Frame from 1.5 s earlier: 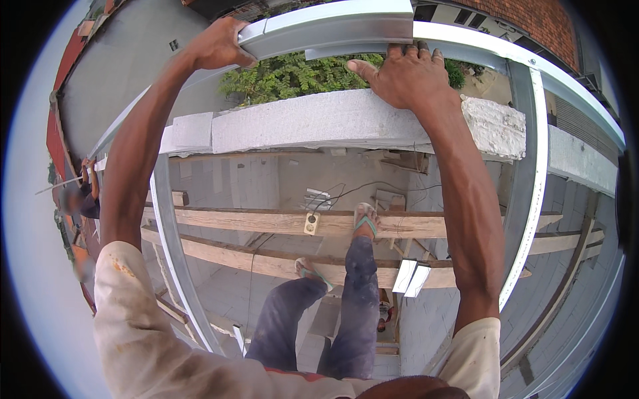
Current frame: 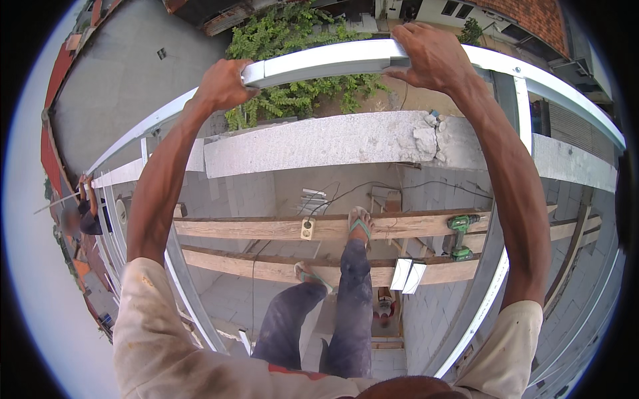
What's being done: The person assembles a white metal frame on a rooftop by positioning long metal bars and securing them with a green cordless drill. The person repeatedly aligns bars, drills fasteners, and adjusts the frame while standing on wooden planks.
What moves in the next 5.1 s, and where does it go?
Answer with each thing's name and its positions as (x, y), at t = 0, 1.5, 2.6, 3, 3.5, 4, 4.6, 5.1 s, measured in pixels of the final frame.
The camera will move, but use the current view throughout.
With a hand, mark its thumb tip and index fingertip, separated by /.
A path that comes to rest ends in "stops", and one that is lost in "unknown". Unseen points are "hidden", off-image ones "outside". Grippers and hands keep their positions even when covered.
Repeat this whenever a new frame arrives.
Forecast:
left hand: (255, 90)/(254, 72) (253, 94)/(249, 65) (371, 76)/(354, 54) (356, 77)/(349, 76) (356, 80)/(354, 77) (356, 83)/(360, 82) (359, 81)/(360, 80) (277, 74)/(247, 84)
right hand: (390, 68)/(404, 40) (381, 65)/(405, 49) (381, 66)/(402, 44) (388, 71)/(406, 48) (388, 83)/(399, 57) (393, 87)/(402, 61) (394, 84)/(401, 58) (395, 81)/(404, 58)

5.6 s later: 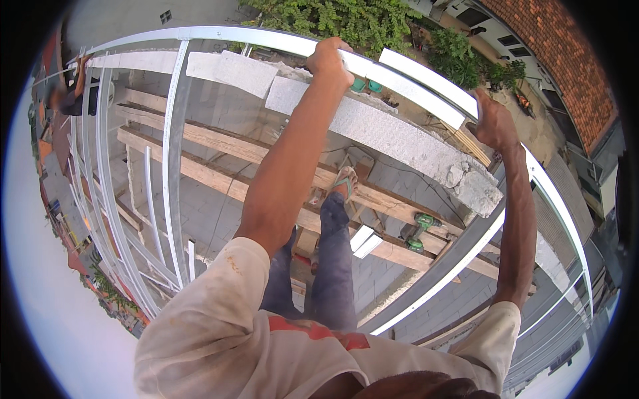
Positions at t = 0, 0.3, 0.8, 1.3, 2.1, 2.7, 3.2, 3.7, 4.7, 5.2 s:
long white metal bar with splice end: (280, 41) (281, 39) (273, 41) (273, 37) (286, 30) (297, 31) (326, 35) (336, 37) (364, 46) (385, 55)
left hand: (344, 37)/(335, 37) (344, 40)/(340, 44) (339, 45)/(345, 44) (345, 48)/(342, 41) (340, 28)/(339, 30) (347, 43)/(324, 40) (431, 98)/(439, 75) (429, 99)/(437, 76) (421, 87)/(429, 67) (425, 83)/(431, 62)
right hand: (470, 121)/(473, 90) (477, 122)/(479, 91) (485, 118)/(476, 90) (486, 114)/(476, 91) (471, 120)/(472, 96) (445, 107)/(467, 92) (451, 108)/(474, 93) (449, 109)/(474, 97) (481, 116)/(500, 103) (458, 207)/(473, 214)

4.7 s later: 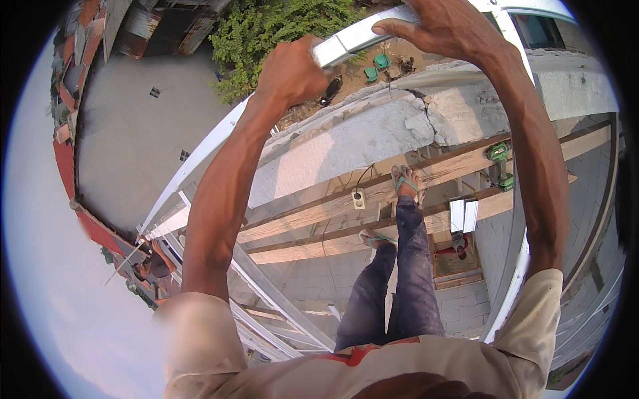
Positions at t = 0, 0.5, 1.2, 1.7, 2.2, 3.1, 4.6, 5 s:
long white metal bar with splice end: (235, 120) (262, 97) (219, 126) (222, 133) (224, 131) (219, 139) (262, 90) (261, 89)
left hand: (324, 73)/(314, 47) (321, 67)/(306, 45) (321, 64)/(310, 48) (323, 75)/(321, 73) (329, 76)/(323, 75) (338, 70)/(336, 64) (311, 61)/(301, 55) (316, 61)/(305, 45)
right hand: (386, 28)/outside (454, 159)/(477, 151) (359, 60)/(363, 33) (354, 60)/(357, 25) (356, 65)/(358, 29) (357, 51)/(353, 42) (459, 194)/(462, 191) (495, 169)/(505, 161)

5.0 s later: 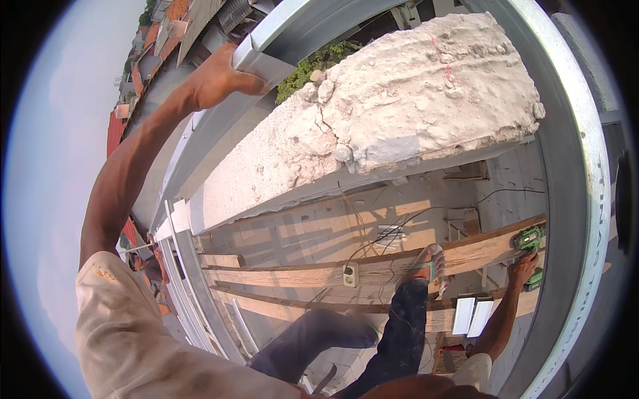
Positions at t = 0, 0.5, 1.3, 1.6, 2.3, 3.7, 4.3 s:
long white metal bar with splice end: (200, 115) (182, 150) (130, 206) (163, 170) (171, 168) (227, 137) (237, 130)
green cordless drill: (529, 242) (519, 248) hidden hidden hidden outside outside
left hand: (260, 88)/(263, 73) (250, 107)/(250, 92) (270, 99)/(266, 82) (272, 99)/(255, 93) (266, 96)/(252, 99) (277, 99)/(281, 98) (276, 92)/(280, 91)
right hand: (524, 257)/(538, 246) (521, 257)/(518, 244) outside outside unknown

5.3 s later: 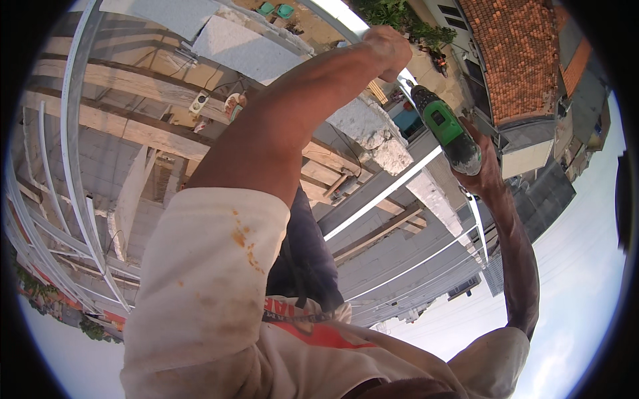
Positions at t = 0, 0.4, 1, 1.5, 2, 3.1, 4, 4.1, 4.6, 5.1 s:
long white metal bar with splice end: (334, 10) (340, 14) (344, 19) (340, 19) (340, 22) (337, 21) outside stops
green cordless drill: (446, 128) (448, 126) (442, 128) (441, 127) (438, 129) (437, 121) (378, 246) (376, 245) (386, 235) (403, 215)
left hand: (382, 66)/(385, 61) (381, 66)/(384, 61) (382, 67)/(387, 62) (381, 68)/(387, 63) (381, 68)/(388, 64) (379, 64)/(383, 62) (358, 54)/(380, 32) (355, 58)/(381, 33) (220, 257)/(218, 244) (247, 287)/(252, 272)
right hand: (448, 149)/(448, 115) (446, 148)/(450, 117) (448, 151)/(458, 114) (448, 152)/(458, 111) (445, 143)/(453, 123) (442, 130)/(452, 111) (361, 252)/(363, 248) (359, 253)/(361, 249) (368, 243)/(373, 234) (381, 226)/(388, 216)

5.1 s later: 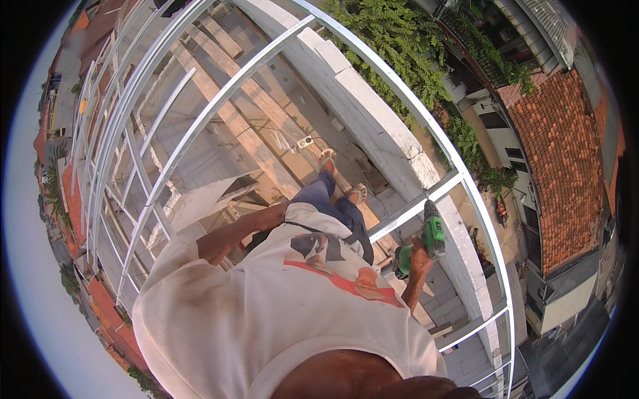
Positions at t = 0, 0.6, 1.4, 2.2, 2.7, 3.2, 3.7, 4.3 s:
green cordless drill: (433, 232) (431, 226) (418, 225) (416, 217) (409, 205) (412, 210) (410, 213) (406, 225)
left hand: (289, 224)/(301, 215) (324, 212)/(332, 204) (310, 214)/(317, 206) (271, 221)/(272, 213) (319, 146)/(324, 142) (356, 132)/(366, 139) (359, 140)/(368, 148) (363, 146)/(379, 148)
right hand: (413, 238)/(421, 235) (413, 233)/(420, 227) (400, 235)/(408, 228) (400, 227)/(407, 225) (385, 215)/(394, 209) (382, 217)/(390, 209) (382, 219)/(388, 215) (383, 221)/(388, 217)

